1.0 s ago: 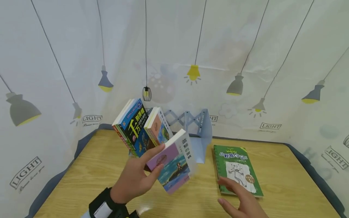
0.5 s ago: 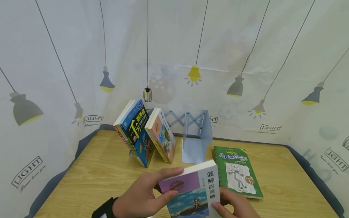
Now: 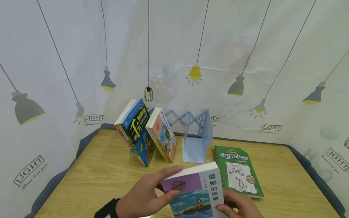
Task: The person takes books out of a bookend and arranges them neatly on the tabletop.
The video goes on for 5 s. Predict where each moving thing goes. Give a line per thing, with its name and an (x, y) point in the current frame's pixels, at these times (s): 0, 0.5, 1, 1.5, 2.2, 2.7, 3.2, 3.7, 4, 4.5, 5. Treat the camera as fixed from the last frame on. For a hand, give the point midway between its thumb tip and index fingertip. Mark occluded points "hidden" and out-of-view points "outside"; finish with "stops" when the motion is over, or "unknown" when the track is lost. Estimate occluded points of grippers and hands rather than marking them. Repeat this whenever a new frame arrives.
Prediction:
purple and white book: (194, 197) (201, 195) (223, 183) (245, 168) (237, 169) stops
left hand: (179, 176) (178, 170) (171, 166) (170, 168) (169, 172) (171, 173) (174, 174) (175, 174) (162, 147) (156, 122) (166, 123)
right hand: (213, 194) (218, 190) (237, 177) (258, 168) (250, 166) (251, 166) (225, 170) (207, 186) (210, 185) stops

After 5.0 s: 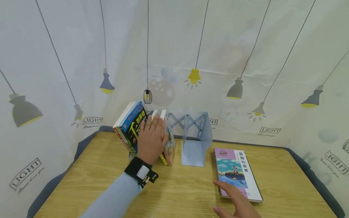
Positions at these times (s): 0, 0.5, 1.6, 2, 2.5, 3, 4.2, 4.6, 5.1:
peach and white book: (167, 137) (169, 136) (173, 137) (175, 139) (176, 145) (180, 156) (202, 197) (219, 189) (242, 168)
left hand: (165, 125) (169, 128) (173, 137) (173, 141) (172, 150) (172, 161) (183, 175) (179, 168) (177, 172)
right hand: (210, 188) (206, 189) (207, 190) (208, 191) (208, 189) (211, 189) (217, 192) (233, 184) (254, 169)

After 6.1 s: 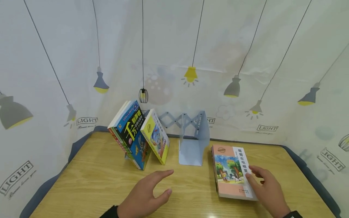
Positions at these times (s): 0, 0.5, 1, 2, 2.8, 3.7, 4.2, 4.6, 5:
yellow and white book: (156, 136) (156, 136) (157, 136) (167, 134) (167, 136) (168, 140) (168, 143) (166, 148) (177, 169)
left hand: (174, 176) (175, 175) (155, 134) (165, 133) (164, 137) (164, 143) (163, 145) (158, 150) (164, 165)
right hand: (244, 166) (218, 175) (214, 183) (216, 185) (211, 185) (207, 186) (208, 186) (210, 185) (209, 181)

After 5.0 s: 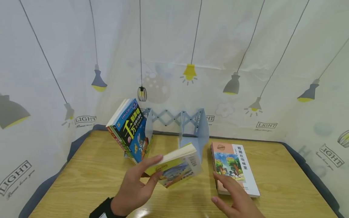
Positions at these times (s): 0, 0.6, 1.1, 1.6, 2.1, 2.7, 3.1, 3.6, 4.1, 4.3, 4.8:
yellow and white book: (176, 167) (192, 190) (196, 194) (206, 182) (227, 170) (239, 162) (237, 165) (234, 166) stops
left hand: (163, 163) (178, 178) (177, 176) (169, 166) (164, 166) (164, 167) (163, 168) (164, 168) (170, 166) (171, 166) (173, 168)
right hand: (209, 179) (207, 185) (210, 188) (219, 179) (238, 171) (251, 163) (248, 162) (246, 162) (224, 164) (215, 167) (210, 173)

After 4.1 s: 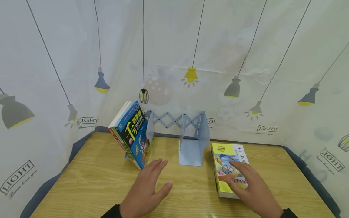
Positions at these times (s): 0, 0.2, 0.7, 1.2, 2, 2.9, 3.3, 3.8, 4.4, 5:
blue book with rabbit cover: (134, 135) (134, 135) (134, 135) (134, 135) (137, 135) (141, 136) (142, 136) (141, 136) (141, 137) (134, 148)
left hand: (171, 167) (172, 168) (173, 169) (165, 158) (129, 121) (138, 129) (141, 133) (141, 138) (140, 142) (128, 147)
right hand: (225, 166) (216, 169) (211, 175) (210, 176) (212, 180) (211, 183) (211, 183) (211, 184) (209, 183) (213, 184)

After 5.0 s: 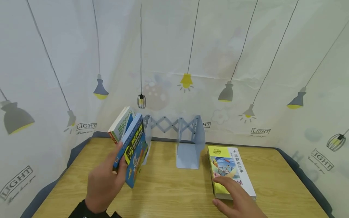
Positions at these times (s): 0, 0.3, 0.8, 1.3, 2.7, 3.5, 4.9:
blue book with rabbit cover: (133, 151) (131, 155) (164, 188) (176, 199) (176, 196) stops
green and white JINGDIAN book: (123, 126) (123, 126) (123, 126) (123, 126) (123, 126) (123, 126) (137, 139)
left hand: (127, 150) (120, 153) (144, 167) (155, 168) (151, 159) (166, 170) (134, 127)
right hand: (209, 185) (209, 184) (202, 186) (201, 197) (196, 193) (205, 170) (202, 183)

